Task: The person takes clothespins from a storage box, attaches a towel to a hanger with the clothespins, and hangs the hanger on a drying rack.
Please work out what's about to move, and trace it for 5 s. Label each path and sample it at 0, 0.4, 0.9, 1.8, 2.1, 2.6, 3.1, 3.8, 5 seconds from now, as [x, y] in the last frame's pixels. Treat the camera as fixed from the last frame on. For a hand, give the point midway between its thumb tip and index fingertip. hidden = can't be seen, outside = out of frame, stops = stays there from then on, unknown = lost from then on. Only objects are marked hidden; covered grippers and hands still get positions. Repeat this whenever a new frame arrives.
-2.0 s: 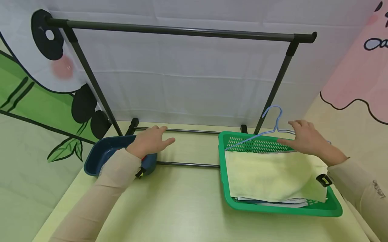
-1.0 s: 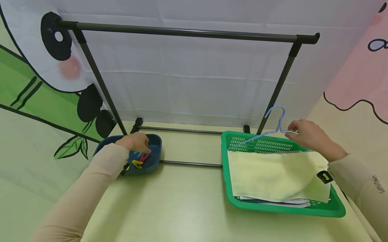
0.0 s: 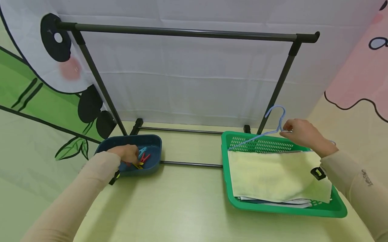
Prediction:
yellow clothespin: [138, 166] [139, 166] [138, 167] [141, 166] [141, 166] [140, 166] [143, 164] [145, 161] [147, 147]
left hand: [135, 162] [135, 164] [136, 165] [139, 164] [139, 164] [139, 164] [137, 163] [139, 161] [141, 151]

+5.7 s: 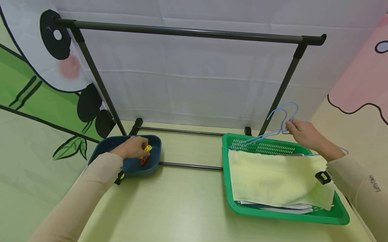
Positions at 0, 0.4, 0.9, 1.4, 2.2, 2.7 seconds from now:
light blue wire hanger: [285, 130] [288, 127] [293, 123] [295, 113] [300, 109] [302, 106]
pale yellow towel: [280, 179] [280, 178] [281, 175] [283, 164] [284, 161] [285, 156]
yellow clothespin: [147, 149] [148, 147] [150, 145] [156, 140] [157, 139] [160, 138]
left hand: [143, 153] [144, 151] [146, 148] [154, 140] [154, 144] [159, 141]
right hand: [282, 127] [284, 123] [288, 119] [291, 109] [296, 105] [298, 101]

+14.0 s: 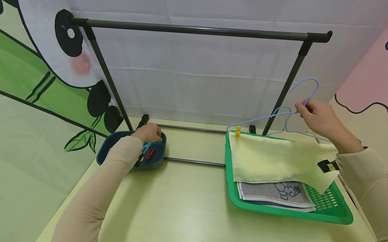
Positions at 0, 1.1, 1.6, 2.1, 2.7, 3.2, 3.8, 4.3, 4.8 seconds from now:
pale yellow towel: hidden [283, 160] [283, 161] [282, 161] [282, 160] [282, 160] [282, 161] [282, 168] [281, 168]
red clothespin: [150, 154] [150, 154] hidden hidden hidden hidden [150, 150] [151, 142] [154, 137]

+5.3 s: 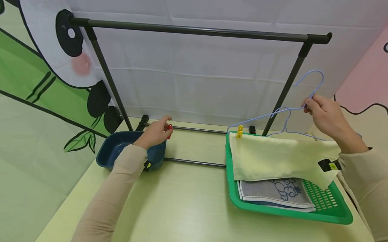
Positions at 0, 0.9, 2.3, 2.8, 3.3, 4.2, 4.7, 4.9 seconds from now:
light blue wire hanger: [302, 108] [306, 102] [297, 99] [288, 103] [288, 104] [283, 106] [284, 105] [285, 103]
pale yellow towel: [284, 159] [284, 154] [277, 150] [274, 151] stops
yellow clothespin: [240, 131] [240, 123] [230, 114] [226, 117] [227, 116] [224, 117] stops
red clothespin: [170, 130] [185, 123] [197, 121] [209, 123] [226, 127] [245, 132] [251, 134] [252, 135]
left hand: [168, 126] [183, 123] [194, 118] [205, 121] [221, 127] [240, 134] [247, 136] [248, 137]
right hand: [299, 104] [304, 99] [294, 97] [286, 101] [285, 102] [281, 104] [281, 103] [282, 101]

